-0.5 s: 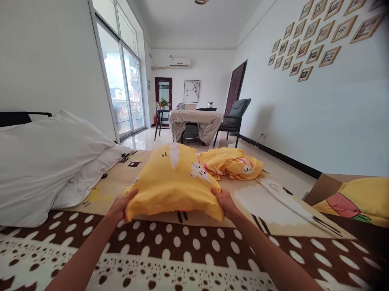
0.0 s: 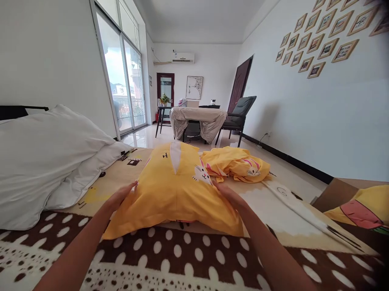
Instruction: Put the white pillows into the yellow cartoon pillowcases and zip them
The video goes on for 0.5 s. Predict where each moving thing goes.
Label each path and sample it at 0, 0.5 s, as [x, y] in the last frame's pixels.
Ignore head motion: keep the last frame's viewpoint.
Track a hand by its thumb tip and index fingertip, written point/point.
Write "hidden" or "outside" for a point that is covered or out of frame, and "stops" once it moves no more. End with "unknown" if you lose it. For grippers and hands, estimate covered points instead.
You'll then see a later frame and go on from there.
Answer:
left hand: [143, 186]/[140, 193] [143, 182]/[144, 185]

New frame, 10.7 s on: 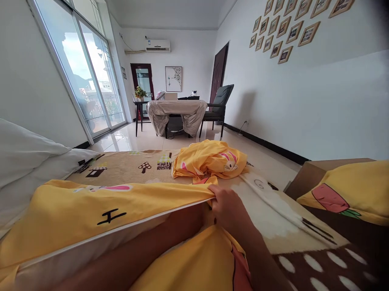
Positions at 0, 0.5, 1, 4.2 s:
white pillow: hidden [93, 248] [106, 251] [93, 261]
right hand: [217, 199]/[206, 187] [197, 191]/[196, 186] [218, 199]/[207, 191] [213, 200]/[204, 197]

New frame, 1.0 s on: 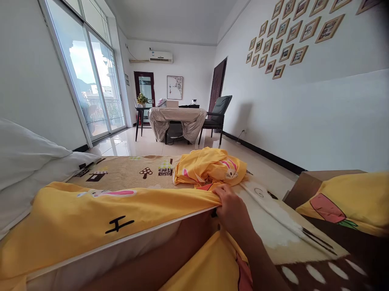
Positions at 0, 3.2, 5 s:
white pillow: [109, 259] [98, 268] [94, 271]
left hand: [208, 214]/[213, 199] [210, 232]/[209, 240] [205, 214]/[211, 197]
right hand: [222, 207]/[211, 198] [217, 208]/[209, 204] [208, 203]/[199, 191]

